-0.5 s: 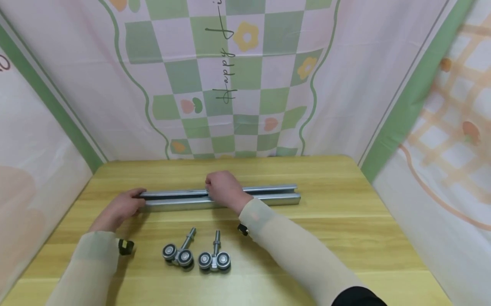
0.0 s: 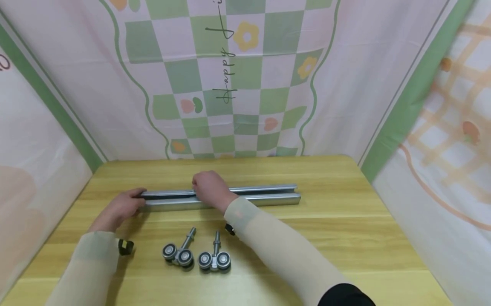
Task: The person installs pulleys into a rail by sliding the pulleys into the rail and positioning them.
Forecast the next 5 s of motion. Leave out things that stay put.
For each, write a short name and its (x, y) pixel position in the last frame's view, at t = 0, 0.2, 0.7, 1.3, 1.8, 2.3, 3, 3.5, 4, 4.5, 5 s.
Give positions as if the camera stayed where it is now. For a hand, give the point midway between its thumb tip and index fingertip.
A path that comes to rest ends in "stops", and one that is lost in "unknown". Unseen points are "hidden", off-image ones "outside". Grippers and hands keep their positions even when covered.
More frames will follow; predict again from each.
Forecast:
right hand: (205, 187) (200, 188) (193, 193) (176, 194) (167, 194) (162, 195) (158, 196) (159, 196) (191, 183) (223, 179) (245, 191)

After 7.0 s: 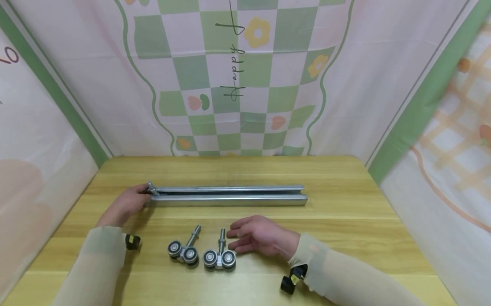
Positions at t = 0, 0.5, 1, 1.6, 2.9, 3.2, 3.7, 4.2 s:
metal four-wheel pulley with bolt: (220, 255) (220, 255) (220, 256) (220, 257) (220, 262) (219, 262) (226, 251) (231, 246)
right hand: (243, 229) (238, 230) (235, 231) (231, 233) (226, 234) (227, 235) (235, 225) (240, 222)

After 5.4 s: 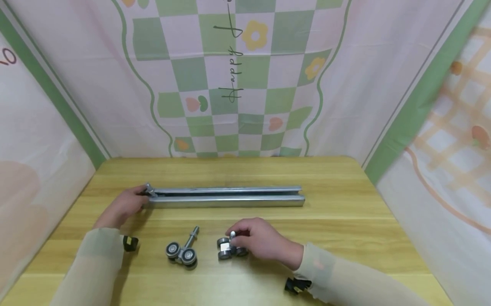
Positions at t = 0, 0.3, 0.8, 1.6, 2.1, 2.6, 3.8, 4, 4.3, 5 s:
metal four-wheel pulley with bolt: (231, 246) (234, 243) (234, 244) (246, 236) (268, 228) (281, 224) (312, 211) (318, 210) (324, 204) (329, 199)
right hand: (238, 238) (242, 235) (242, 236) (255, 226) (278, 217) (292, 213) (326, 198) (331, 196) (338, 191) (343, 186)

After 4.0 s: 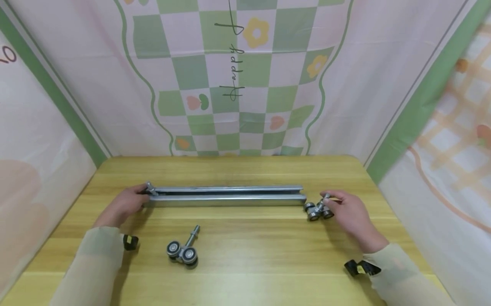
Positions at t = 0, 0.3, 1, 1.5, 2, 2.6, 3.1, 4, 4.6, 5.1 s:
metal four-wheel pulley with bolt: (319, 209) (325, 203) (330, 199) (320, 197) (314, 195) (312, 196) (308, 194) (290, 190) (282, 190) (277, 190)
right hand: (333, 195) (340, 190) (345, 185) (335, 184) (327, 183) (323, 181) (320, 182) (302, 182) (293, 182) (289, 182)

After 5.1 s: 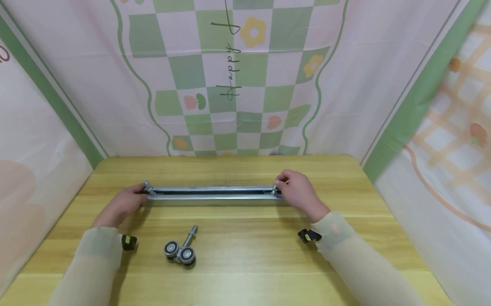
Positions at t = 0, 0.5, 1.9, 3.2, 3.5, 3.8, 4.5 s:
metal four-wheel pulley with bolt: (275, 189) (267, 189) (248, 190) (227, 190) (224, 190) (223, 190) hidden
right hand: (286, 181) (278, 182) (257, 182) (235, 183) (233, 183) (232, 183) (227, 175)

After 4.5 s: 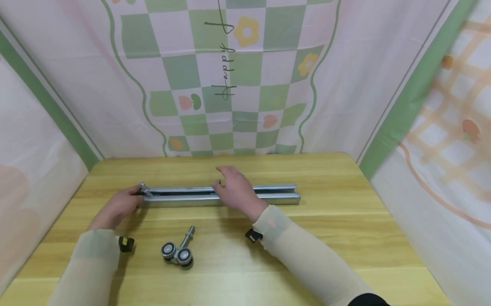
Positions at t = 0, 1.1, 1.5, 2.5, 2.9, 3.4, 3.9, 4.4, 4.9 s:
right hand: (224, 175) (206, 221) (204, 223) (201, 222) (203, 223) (199, 227) (196, 230) stops

